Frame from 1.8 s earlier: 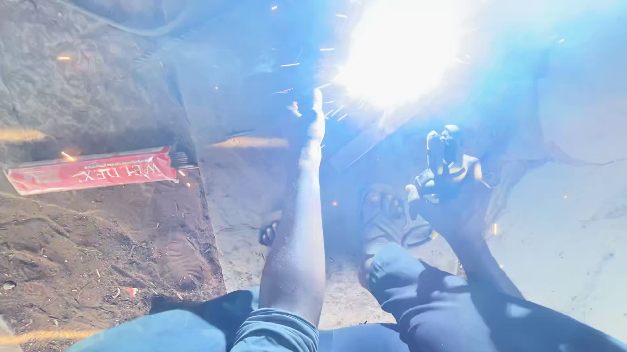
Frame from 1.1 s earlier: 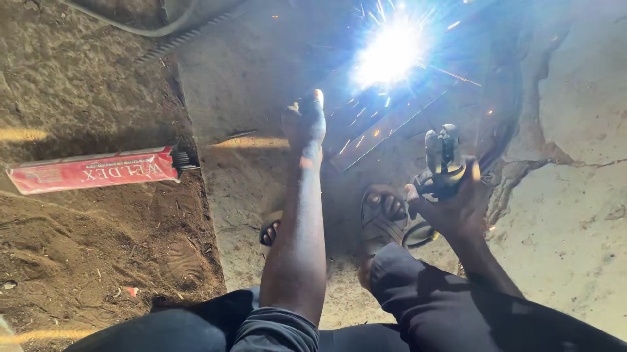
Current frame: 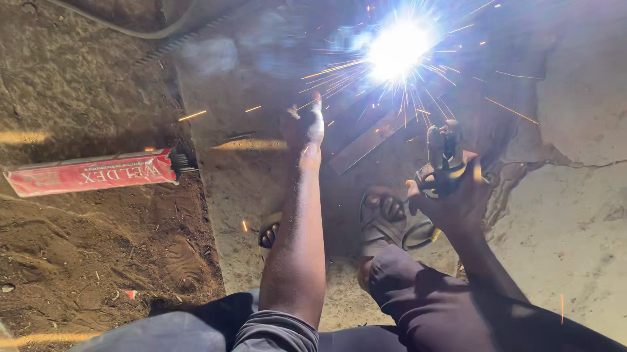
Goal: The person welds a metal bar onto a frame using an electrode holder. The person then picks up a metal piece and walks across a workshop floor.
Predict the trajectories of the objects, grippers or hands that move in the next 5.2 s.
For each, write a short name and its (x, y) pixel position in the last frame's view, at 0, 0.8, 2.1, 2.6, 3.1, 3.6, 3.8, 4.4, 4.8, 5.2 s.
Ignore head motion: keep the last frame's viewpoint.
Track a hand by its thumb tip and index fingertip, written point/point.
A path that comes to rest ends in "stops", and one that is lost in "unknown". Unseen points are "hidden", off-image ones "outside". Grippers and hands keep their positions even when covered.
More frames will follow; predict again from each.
electrode holder with welding rod: (445, 157) (445, 154) (446, 154) (440, 171) (403, 173) (402, 171) stops
left hand: (316, 91)/(311, 102) (316, 94)/(316, 103) (315, 91)/(315, 110) (315, 92)/(316, 117) (315, 92)/(313, 112) (307, 94)/(307, 106) (304, 95)/(305, 105) (292, 97)/(300, 103) (282, 95)/(305, 104) (274, 93)/(304, 105)
right hand: (410, 182)/(440, 146) (408, 178)/(446, 153) (409, 174)/(445, 149) (403, 188)/(436, 158) (385, 191)/(414, 158) (386, 188)/(408, 169) (387, 185)/(405, 169) (383, 184)/(411, 155) stops

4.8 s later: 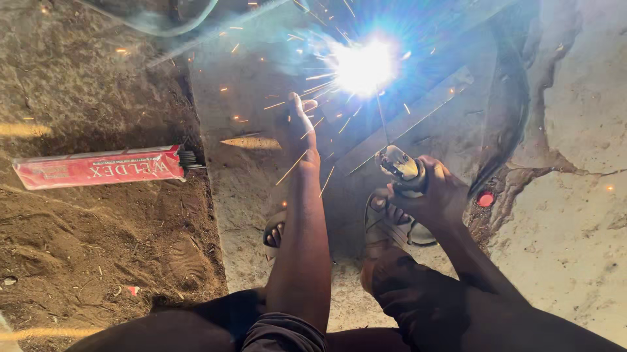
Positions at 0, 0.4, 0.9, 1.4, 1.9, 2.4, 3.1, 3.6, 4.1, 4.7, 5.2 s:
left hand: (293, 96)/(315, 105) (285, 93)/(313, 106) (277, 93)/(309, 102) (269, 97)/(311, 108) stops

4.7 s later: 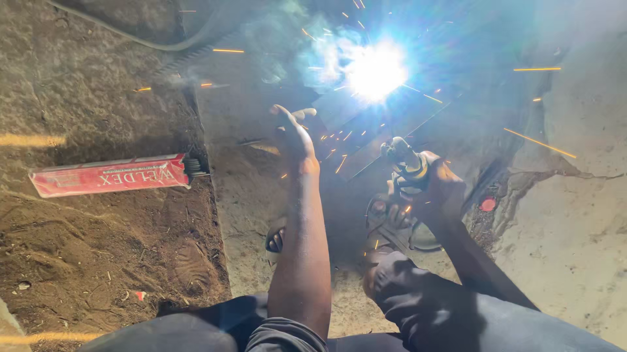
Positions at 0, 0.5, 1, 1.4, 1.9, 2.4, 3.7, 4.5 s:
left hand: (274, 105)/(313, 114) (273, 104)/(313, 113) (273, 105)/(302, 106) (274, 103)/(313, 113) stops

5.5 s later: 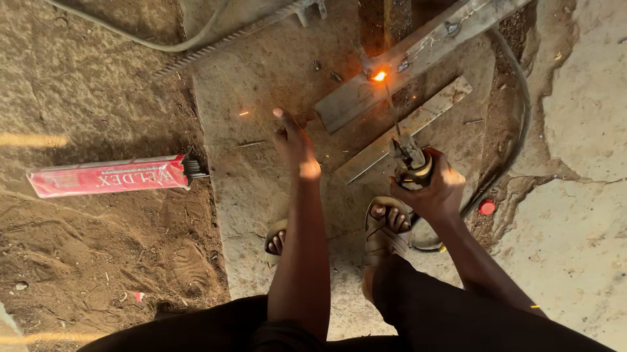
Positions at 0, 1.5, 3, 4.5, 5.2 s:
electrode holder with welding rod: (413, 163) (393, 162) (427, 163) (486, 166) (562, 202)
long flat metal bar with welds: (416, 55) (416, 55) (423, 52) (471, 23) outside
left hand: (275, 109)/(313, 121) (279, 111)/(296, 117) (307, 105)/(308, 133) (340, 114)/(337, 126) (474, 42)/(448, 59)
right hand: (393, 177)/(425, 148) (379, 179)/(406, 147) (399, 175)/(437, 148) (445, 176)/(498, 157) (515, 195)/(550, 204)

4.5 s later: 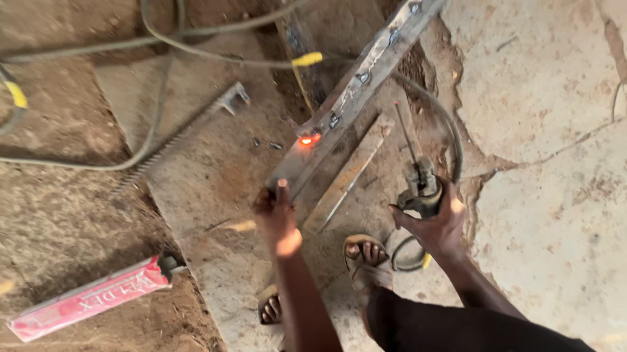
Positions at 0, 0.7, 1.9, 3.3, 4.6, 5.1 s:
electrode holder with welding rod: (424, 190) (503, 202) (415, 210) (396, 208) (379, 213) (380, 222)
long flat metal bar with welds: (361, 86) (415, 72) (487, 86) (351, 94) (534, 94) (571, 155)
left hand: (284, 182)/(285, 194) (333, 143)/(320, 158) (411, 196)/(395, 197) (269, 172)/(261, 170) (501, 243)/(510, 241) (503, 280)/(492, 295)
right hand: (394, 208)/(431, 180) (461, 205)/(493, 205) (392, 218)/(419, 194) (387, 223)/(407, 200) (370, 247)/(389, 230) outside/(391, 344)

